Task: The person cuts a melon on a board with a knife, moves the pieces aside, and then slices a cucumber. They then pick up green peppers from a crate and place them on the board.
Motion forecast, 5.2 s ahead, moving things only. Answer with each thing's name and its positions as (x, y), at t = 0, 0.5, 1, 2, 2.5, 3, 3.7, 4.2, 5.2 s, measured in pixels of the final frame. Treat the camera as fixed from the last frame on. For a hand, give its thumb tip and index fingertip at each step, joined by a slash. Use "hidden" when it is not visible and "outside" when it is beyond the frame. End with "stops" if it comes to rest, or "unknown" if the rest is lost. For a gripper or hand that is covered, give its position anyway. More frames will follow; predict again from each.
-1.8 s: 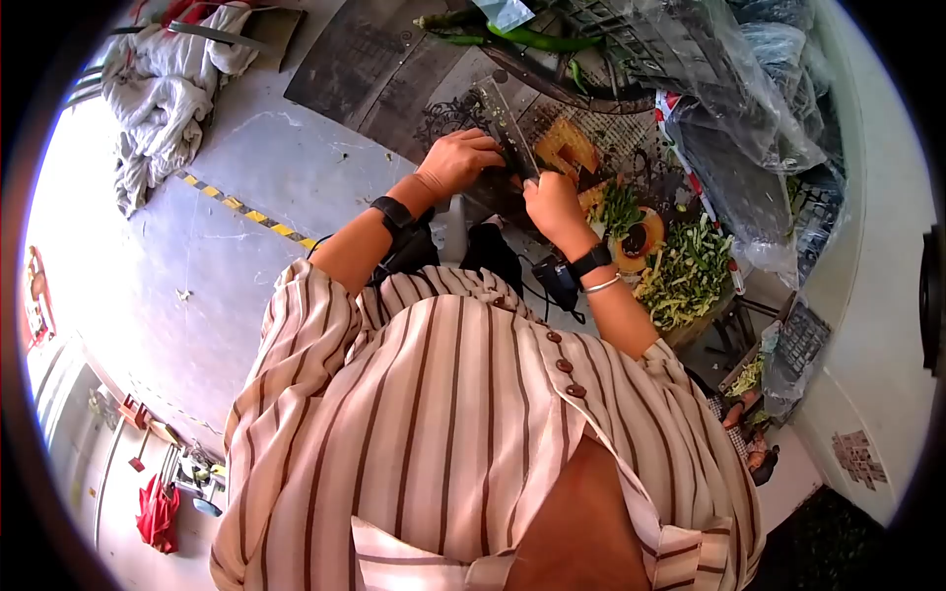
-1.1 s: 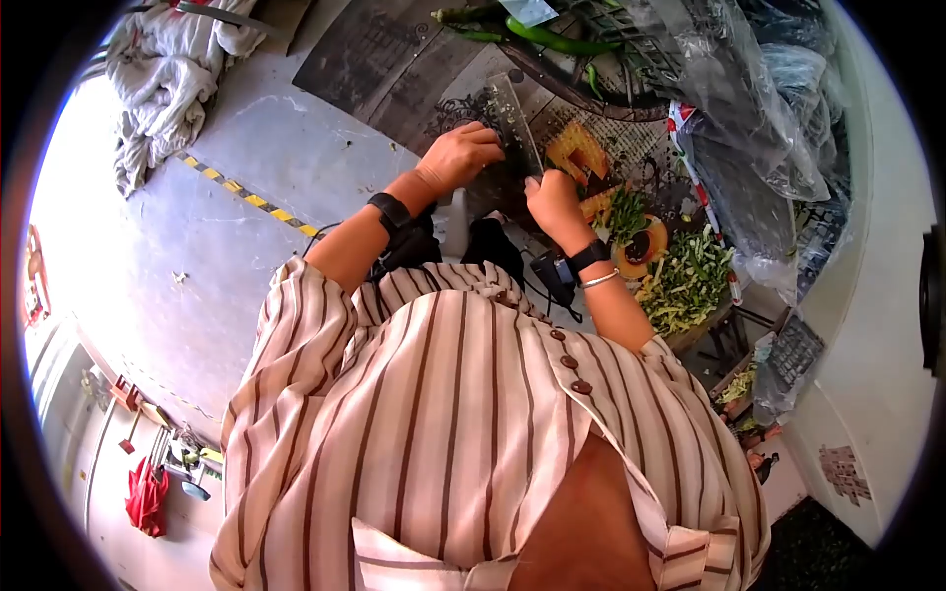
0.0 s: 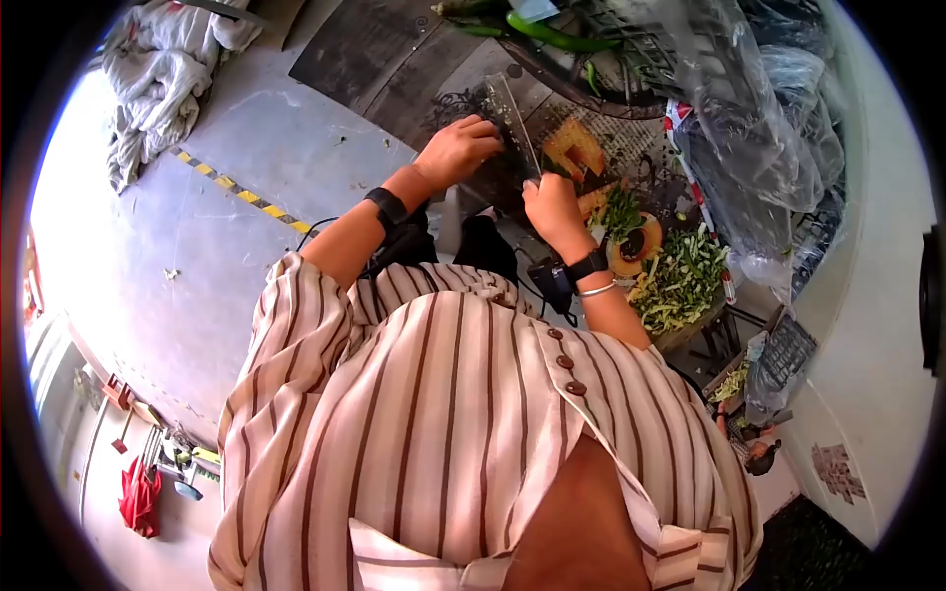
steel cleaver knife: (516, 127) (509, 130) (513, 109) (516, 110) (492, 125) (487, 117) (482, 127) (478, 125) (474, 121)
short cucumber piece: (507, 146) (497, 144) (496, 142) (498, 143) (491, 140) (484, 135) (481, 136) (471, 136) (473, 137)
left hand: (489, 154)/(499, 148) (478, 155)/(489, 147) (478, 154)/(487, 149) (481, 154)/(487, 151) (477, 154)/(484, 150) (466, 152)/(480, 144) (468, 153)/(479, 145) (464, 151)/(466, 145) (464, 151)/(464, 147)
right hand: (526, 184)/(534, 193) (525, 181)/(533, 192) (526, 162)/(536, 174) (526, 165)/(535, 174) (511, 178)/(523, 186) (506, 167)/(514, 174) (511, 176)/(517, 182) (507, 174)/(515, 180) (501, 171)/(512, 177)

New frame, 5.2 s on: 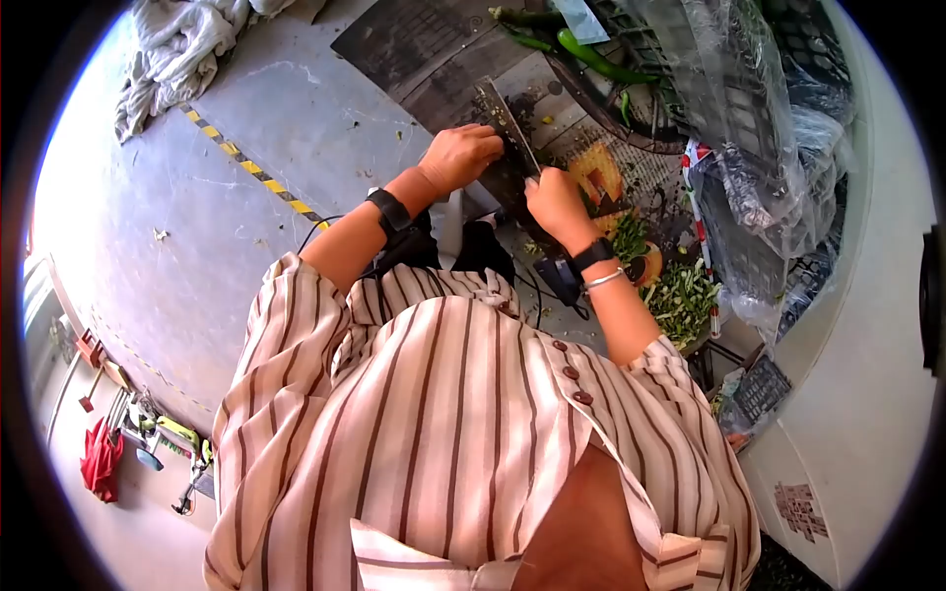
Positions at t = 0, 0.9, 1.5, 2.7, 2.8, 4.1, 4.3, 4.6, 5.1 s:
steel cleaver knife: (508, 129) (502, 124) (508, 128) (501, 136) (501, 135) (658, 263) (637, 243) (592, 213) (595, 211)
short cucumber piece: (506, 145) (505, 144) (505, 145) (495, 148) (495, 148) (616, 215) hidden hidden hidden
left hand: (494, 157)/(495, 153) (495, 158)/(494, 153) (496, 159)/(494, 153) (487, 161)/(486, 156) (488, 161)/(487, 155) (597, 218)/(610, 212) (576, 143)/(589, 137) (538, 37)/(558, 19) (520, 25)/(524, 12)
right hand: (527, 182)/(535, 190) (521, 179)/(528, 185) (524, 183)/(533, 190) (519, 193)/(528, 200) (518, 190)/(526, 197) (627, 283)/(612, 292) (608, 272)/(595, 287) (578, 255)/(577, 265) (574, 253)/(574, 262)

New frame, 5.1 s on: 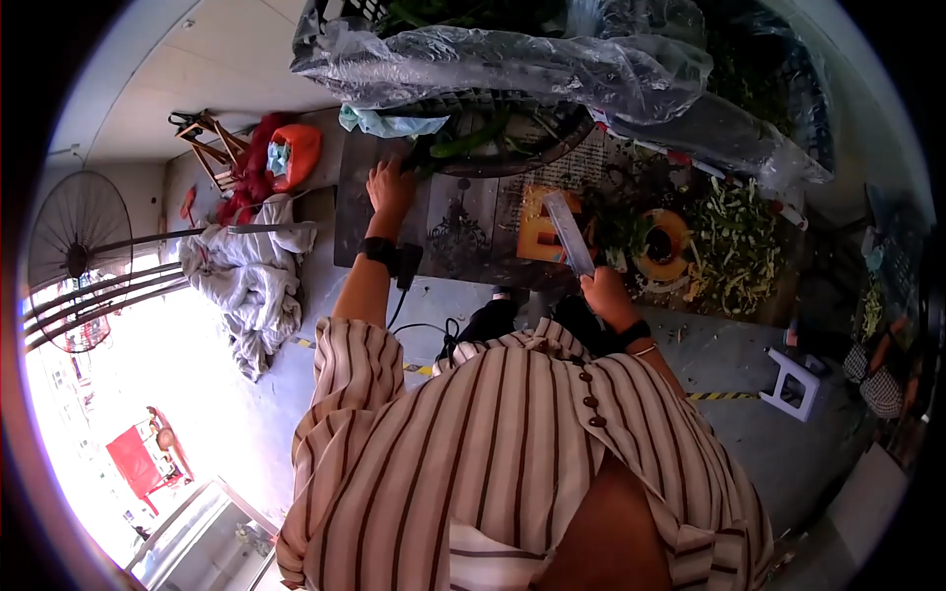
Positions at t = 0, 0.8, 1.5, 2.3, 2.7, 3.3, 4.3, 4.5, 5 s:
steel cleaver knife: (569, 233) (572, 234) (583, 236) (574, 235) (571, 235) (575, 233) (576, 233) (577, 234) (565, 204)
long dark green cucumber: (418, 154) (448, 195) (527, 207) (533, 196) (532, 209) (526, 214) (524, 202) (527, 203) (537, 214)
left hand: (405, 173)/(402, 162) (438, 216)/(432, 204) (527, 240)/(520, 212) (544, 209)/(527, 186) (534, 194)/(537, 184) (537, 201)/(539, 197) (524, 225)/(515, 204) (528, 228)/(518, 207) (538, 240)/(535, 207)
right hand: (580, 277)/(590, 283) (581, 276)/(590, 286) (586, 279)/(588, 295) (582, 276)/(587, 283) (581, 274)/(584, 283) (582, 276)/(586, 288) (582, 273)/(588, 290) (581, 273)/(587, 288) (576, 251)/(581, 259)

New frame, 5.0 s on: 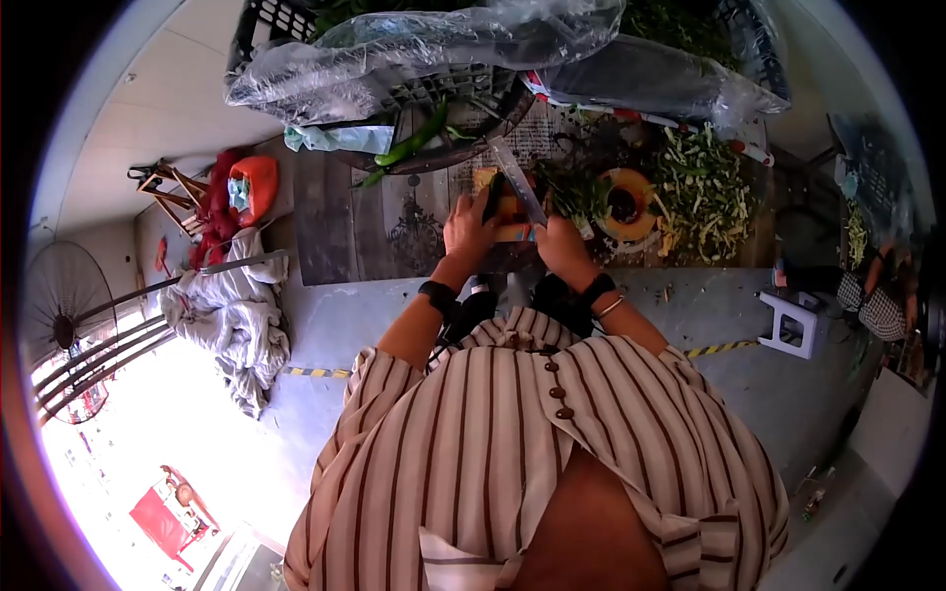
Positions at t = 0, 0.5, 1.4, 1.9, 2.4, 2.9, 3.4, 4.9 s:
steel cleaver knife: (516, 180) (493, 161) (504, 176) (505, 180) (504, 164) (578, 162) (573, 174) (517, 192)
long dark green cucumber: (492, 197) (493, 200) (493, 198) (493, 198) (449, 187) (459, 169) (454, 179) (454, 179)
short cucumber piece: hidden hidden hidden (522, 183) (522, 183) (522, 183) (514, 190) (508, 199)
left hand: (496, 222)/(487, 189) (495, 223)/(486, 189) (493, 220)/(487, 191) (491, 220)/(488, 192) (454, 199)/(440, 177) (486, 181)/(489, 147) (507, 195)/(507, 185) (510, 214)/(508, 216)
right hand: (536, 225)/(543, 232) (515, 204)/(526, 209) (530, 222)/(537, 228) (529, 228)/(535, 228) (524, 211)/(532, 218) (578, 208)/(583, 227) (576, 218)/(586, 241) (532, 237)/(541, 245)

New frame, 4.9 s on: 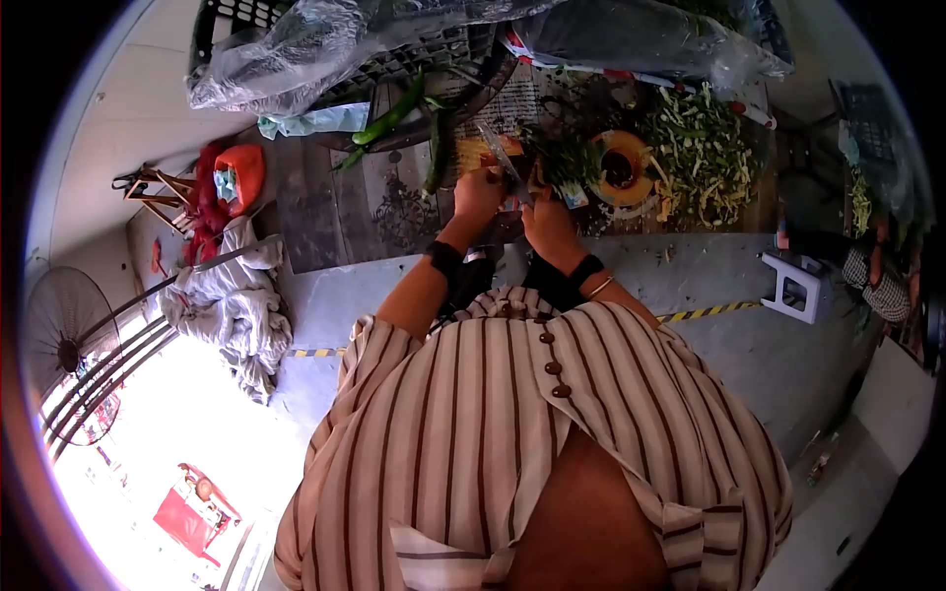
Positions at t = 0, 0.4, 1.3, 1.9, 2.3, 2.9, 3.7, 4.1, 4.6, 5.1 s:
steel cleaver knife: (504, 161) (514, 159) (508, 155) (491, 145) (522, 136) (570, 135) (570, 145) (581, 146) (540, 152) (525, 159)
short cucumber piece: (495, 168) (498, 171) (502, 175) (500, 176) (488, 178) (515, 156) (511, 169) (494, 173) (501, 183) (496, 185)
left hand: (498, 183)/(497, 186) (504, 187)/(499, 189) (506, 187)/(506, 193) (503, 181)/(504, 188) (485, 178)/(487, 181) (511, 174)/(522, 159) (511, 185)/(517, 170) (490, 178)/(488, 154) (493, 192)/(505, 174) (484, 194)/(483, 177)
right hand: (522, 207)/(532, 215) (523, 207)/(525, 211) (518, 204)/(520, 206) (508, 202)/(520, 207) (531, 185)/(542, 202) (568, 183)/(572, 205) (567, 190)/(569, 208) (577, 188)/(579, 210) (547, 200)/(557, 217) (535, 207)/(546, 219)

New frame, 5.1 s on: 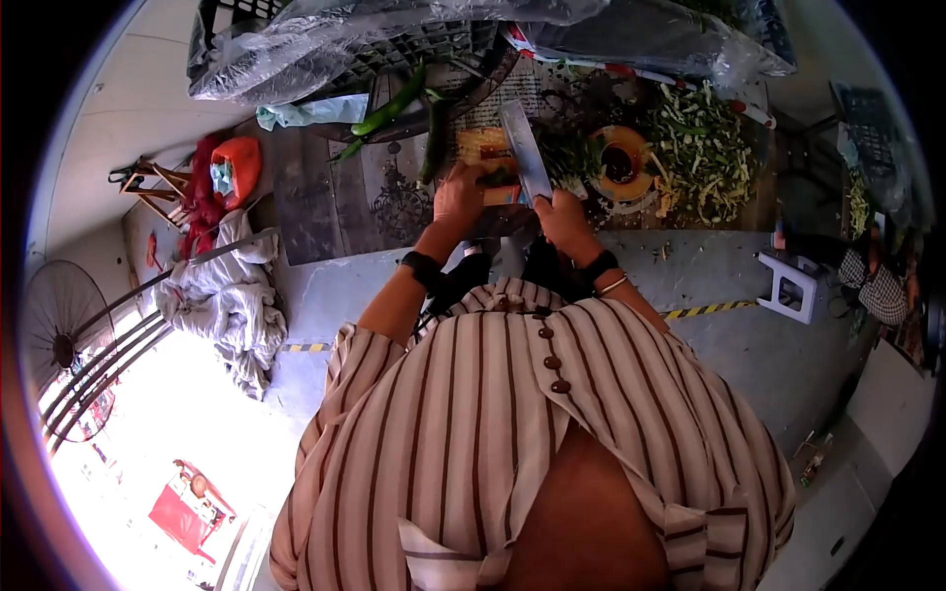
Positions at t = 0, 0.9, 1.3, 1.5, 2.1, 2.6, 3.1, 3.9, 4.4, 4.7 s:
steel cleaver knife: (525, 152) (512, 144) (510, 145) (510, 144) (511, 120) (502, 132) (498, 127) (519, 131) (508, 132) (504, 132)
short cucumber piece: (495, 177) (509, 175) (513, 175) stops
left hand: (483, 187)/(482, 170) (519, 190)/(503, 175) (518, 193)/(502, 178) (519, 191)/(506, 178) (512, 190)/(507, 173) stops
right hand: (535, 200)/(546, 213) (524, 193)/(531, 195) (524, 193)/(533, 191) (526, 190)/(530, 185) (522, 173)/(529, 176) (521, 186)/(528, 189) (519, 181)/(524, 183) (529, 179)/(540, 192) (521, 179)/(532, 190) (521, 180)/(531, 186)

